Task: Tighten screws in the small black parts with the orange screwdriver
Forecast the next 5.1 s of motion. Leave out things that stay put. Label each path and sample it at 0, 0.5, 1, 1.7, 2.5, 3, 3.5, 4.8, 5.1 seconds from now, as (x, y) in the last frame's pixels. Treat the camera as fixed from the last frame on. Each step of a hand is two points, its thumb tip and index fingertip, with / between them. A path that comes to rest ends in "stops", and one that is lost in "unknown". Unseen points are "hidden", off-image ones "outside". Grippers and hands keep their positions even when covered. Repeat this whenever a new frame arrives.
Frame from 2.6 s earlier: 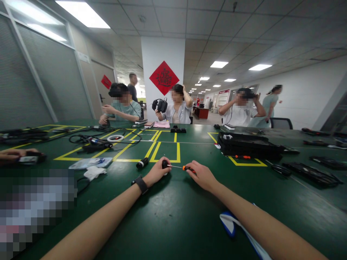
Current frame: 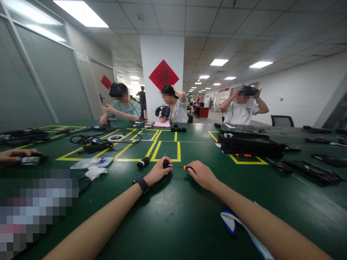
orange and black screwdriver: (185, 168) (185, 167) (186, 168) (185, 167) (186, 169) (187, 170) (188, 171) (190, 173) (190, 173)
small black cylindrical part with silver ring: (165, 165) (165, 165) (166, 165) (166, 165) (166, 165) (166, 165) (166, 165) (224, 163) (230, 164)
left hand: (172, 169)/(172, 164) (172, 169)/(171, 164) (172, 169)/(172, 165) (172, 168)/(172, 164) (173, 168)/(172, 163) (171, 167)/(171, 163) (172, 168)/(171, 163) (176, 173)/(177, 162) (175, 173)/(177, 170)
right hand: (189, 169)/(187, 169) (190, 169)/(188, 169) (190, 168)/(188, 169) (188, 172)/(187, 168) (188, 172)/(187, 171) (188, 172)/(189, 172) (189, 173)/(191, 172) (224, 166)/(222, 160) (232, 166)/(229, 157)

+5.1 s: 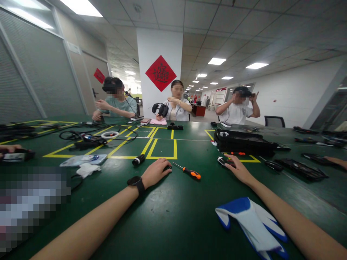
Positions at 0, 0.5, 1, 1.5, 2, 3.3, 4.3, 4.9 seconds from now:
small black cylindrical part with silver ring: (225, 162) (227, 163) (265, 166) (266, 163) (269, 165) (266, 164) (265, 163) (263, 162)
left hand: (171, 170)/(173, 167) (172, 170)/(173, 171) (171, 168)/(172, 171) (180, 172)/(182, 170) (181, 170)/(182, 164) (185, 180)/(188, 170) stops
right hand: (227, 164)/(225, 155) (226, 165)/(221, 160) (265, 169)/(262, 163) (265, 162)/(268, 159) (182, 174)/(183, 173) (272, 165)/(272, 165) (267, 164)/(268, 166) (263, 166)/(266, 164)

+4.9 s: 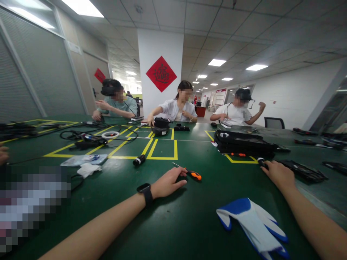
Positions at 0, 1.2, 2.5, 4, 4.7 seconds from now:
small black cylindrical part with silver ring: (264, 163) (263, 162) (263, 163) (263, 163) (257, 158)
left hand: (186, 182)/(189, 172) (186, 183)/(189, 177) (186, 185)/(189, 180) (186, 184)/(189, 180) (147, 151)/(142, 151)
right hand: (263, 167)/(266, 165) (265, 166)/(268, 167) (265, 166)/(266, 163) (268, 162)/(268, 164) (253, 156)/(253, 154)

